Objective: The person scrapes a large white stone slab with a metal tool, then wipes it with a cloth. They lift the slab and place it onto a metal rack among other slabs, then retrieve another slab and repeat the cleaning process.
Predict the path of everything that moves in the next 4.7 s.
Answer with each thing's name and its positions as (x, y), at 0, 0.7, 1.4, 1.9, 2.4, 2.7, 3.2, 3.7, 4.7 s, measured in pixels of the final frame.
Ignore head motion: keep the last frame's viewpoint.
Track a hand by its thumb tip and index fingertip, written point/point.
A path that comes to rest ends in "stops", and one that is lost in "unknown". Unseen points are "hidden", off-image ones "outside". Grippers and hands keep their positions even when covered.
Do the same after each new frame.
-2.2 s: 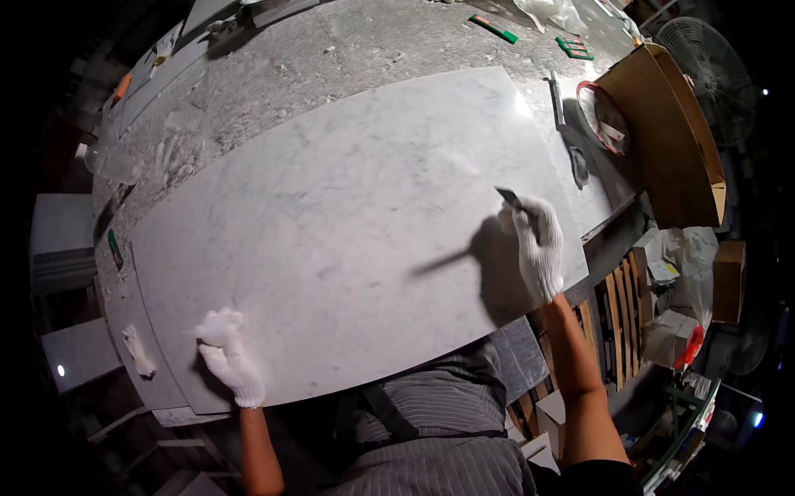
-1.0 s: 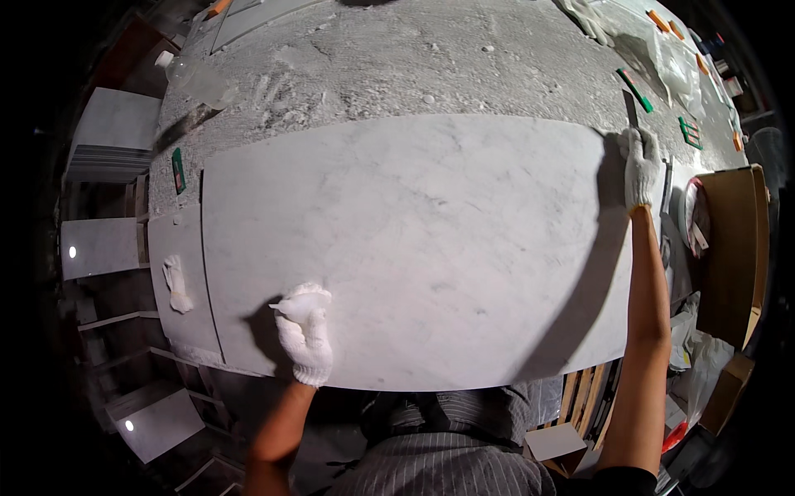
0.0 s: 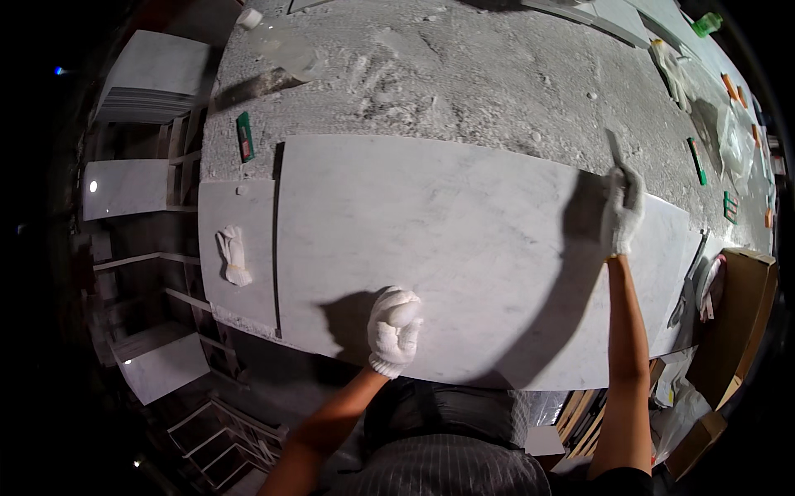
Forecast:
metal scraper blade: (615, 149) (295, 136) (533, 291) (533, 296) (532, 293) (529, 290) (525, 287) (516, 279) (355, 305)
small white lump: (401, 314) (287, 318) (253, 304) (254, 324) (256, 323) (257, 316) (257, 307) (256, 289) (242, 293)
left hand: (420, 318)/(411, 305) (300, 327)/(297, 317) (269, 309)/(259, 287) (269, 325)/(263, 304) (267, 319)/(268, 300) (267, 315)/(265, 297) (269, 303)/(267, 289) (268, 284)/(265, 277) (257, 292)/(248, 286)
right hand: (618, 174)/(619, 166) (314, 151)/(315, 140) (515, 311)/(519, 306) (516, 314)/(518, 308) (514, 313)/(517, 309) (512, 310)/(516, 306) (508, 307)/(512, 303) (501, 302)/(504, 296) (354, 324)/(360, 319)

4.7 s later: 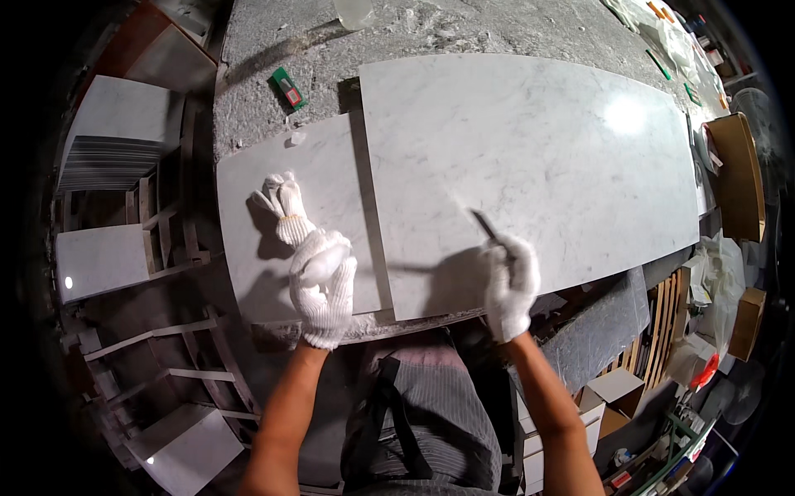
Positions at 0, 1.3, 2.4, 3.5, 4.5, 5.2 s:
metal scraper blade: (484, 226) (447, 276) (628, 173) (623, 168) hidden hidden
small white lump: (323, 264) (302, 278) (315, 272) (343, 154) (342, 138) (342, 138)
left hand: (346, 257)/(336, 246) (309, 281)/(296, 265) (331, 289)/(328, 280) (362, 166)/(337, 147) (551, 209)/(563, 179) (545, 213)/(556, 182)
right hand: (490, 250)/(496, 240) (464, 298)/(459, 288) (623, 193)/(622, 188) (622, 185)/(617, 184) (716, 174)/(715, 169) (703, 156)/(702, 157)

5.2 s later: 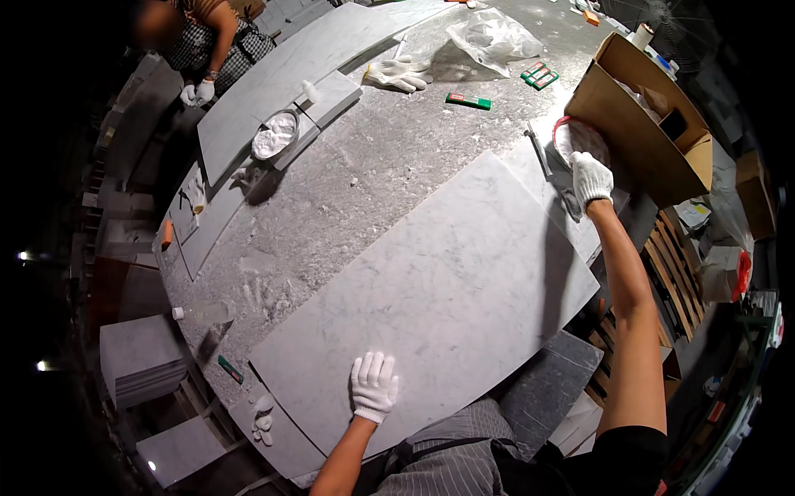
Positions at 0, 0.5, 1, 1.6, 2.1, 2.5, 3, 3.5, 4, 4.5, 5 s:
large white marble slab: (435, 306) (435, 306) (435, 306) (435, 306) (435, 306) (435, 306) (435, 306) (435, 306) (423, 309) (417, 308) (410, 325)
left hand: (397, 380)/(390, 359) (396, 378)/(391, 358) (398, 374)/(393, 355) (369, 406)/(355, 392) (304, 461)/(301, 457) (275, 445)/(267, 439) (327, 454)/(319, 446) (338, 438)/(326, 427) (332, 418)/(312, 411) (335, 414)/(322, 409) (345, 423)/(328, 418)
right hand: (576, 163)/(577, 162) (575, 208)/(582, 198) (490, 283)/(491, 261) (491, 276)/(488, 252) (458, 326)/(464, 300) (351, 431)/(334, 417) (425, 407)/(434, 387) (434, 402)/(444, 384) (468, 385)/(466, 392) (480, 365)/(473, 369) (498, 359)/(508, 350)

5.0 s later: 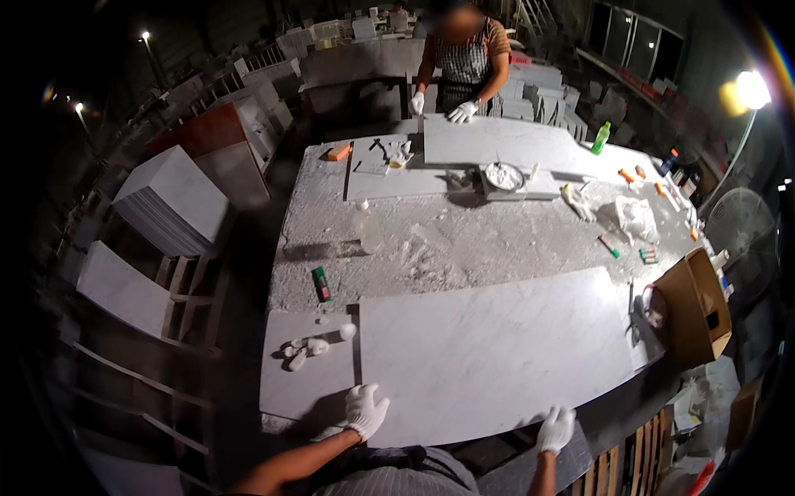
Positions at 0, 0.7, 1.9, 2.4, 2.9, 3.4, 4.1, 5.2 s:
bundled white glove rag: (304, 351) (304, 351) (316, 349) (326, 369) (320, 370) (320, 370) (320, 370) outside
clear plastic bottle: (369, 228) (369, 228) (369, 228) (369, 228) (369, 228) (364, 220) (244, 316) (410, 437)
left hand: (386, 402)/(373, 387) (374, 406)/(370, 390) (322, 356)/(314, 340) (321, 351)/(316, 351) (357, 268)/(340, 242) (378, 236)/(360, 219) (258, 331)/(246, 301) (396, 449)/(402, 407)
right hand: (552, 409)/(559, 407) (406, 432)/(408, 411) (477, 417)/(490, 401) (479, 414)/(493, 402) (466, 385)/(480, 370) (464, 372)/(475, 356) (374, 374)/(382, 369) outside/(439, 491)

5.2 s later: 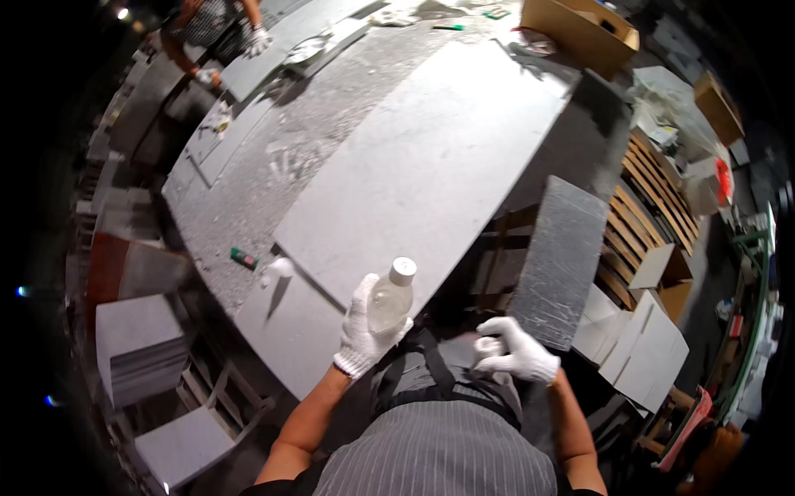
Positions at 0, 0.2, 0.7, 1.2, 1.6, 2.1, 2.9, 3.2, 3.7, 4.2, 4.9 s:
bundled white glove rag: (489, 351) (488, 378) (523, 369) (505, 383) (490, 389) (497, 379) (553, 336) (559, 336) (575, 344) (572, 351) (563, 352)
clear plastic bottle: (390, 299) (422, 294) (399, 306) (379, 333) (369, 346) (388, 320) (446, 251) (421, 233) (445, 183) (472, 141) (502, 86)
left hand: (405, 323)/(367, 281) (428, 322)/(395, 277) (405, 332)/(372, 291) (377, 357)/(355, 315) (359, 358)/(357, 316) (370, 322)/(382, 292) (420, 272)/(436, 228) (441, 242)/(459, 208) (468, 197)/(481, 178) (491, 163)/(502, 147) (523, 111)/(536, 101)
right hand: (481, 369)/(485, 329) (481, 395)/(475, 366) (514, 359)/(520, 344) (499, 365)/(510, 353) (488, 370)/(495, 358) (499, 360)/(505, 349) (550, 317)/(550, 311) (556, 316)/(556, 311) (574, 324)/(572, 323) (573, 333)/(572, 333) (570, 333)/(570, 333)

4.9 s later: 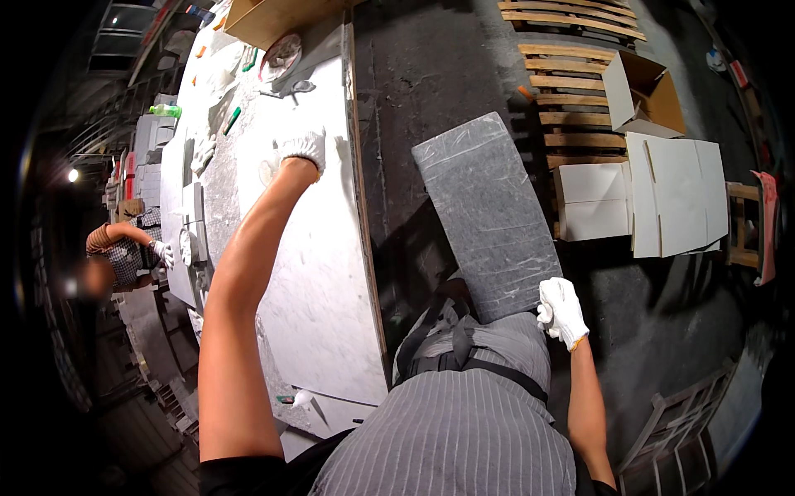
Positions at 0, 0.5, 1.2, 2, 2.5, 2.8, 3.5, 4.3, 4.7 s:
bundled white glove rag: (547, 316) (542, 326) (541, 290) (466, 312) (393, 344) (365, 282) (383, 399) (379, 337) (356, 264)
clear plastic bottle: (273, 167) (276, 133) (267, 273) (323, 435) stops
left hand: (311, 157)/(317, 125) (313, 125)/(310, 91) (303, 260)/(272, 265) (326, 418)/(320, 428) (352, 370)/(335, 364) (328, 345)/(312, 335) stops
right hand: (545, 289)/(551, 281) (542, 301)/(549, 293) (542, 258)/(543, 267) (451, 305)/(447, 281) (394, 348)/(381, 326) (357, 287)/(358, 272) (389, 399)/(383, 398) (375, 335)/(383, 333) (350, 271)/(361, 260)

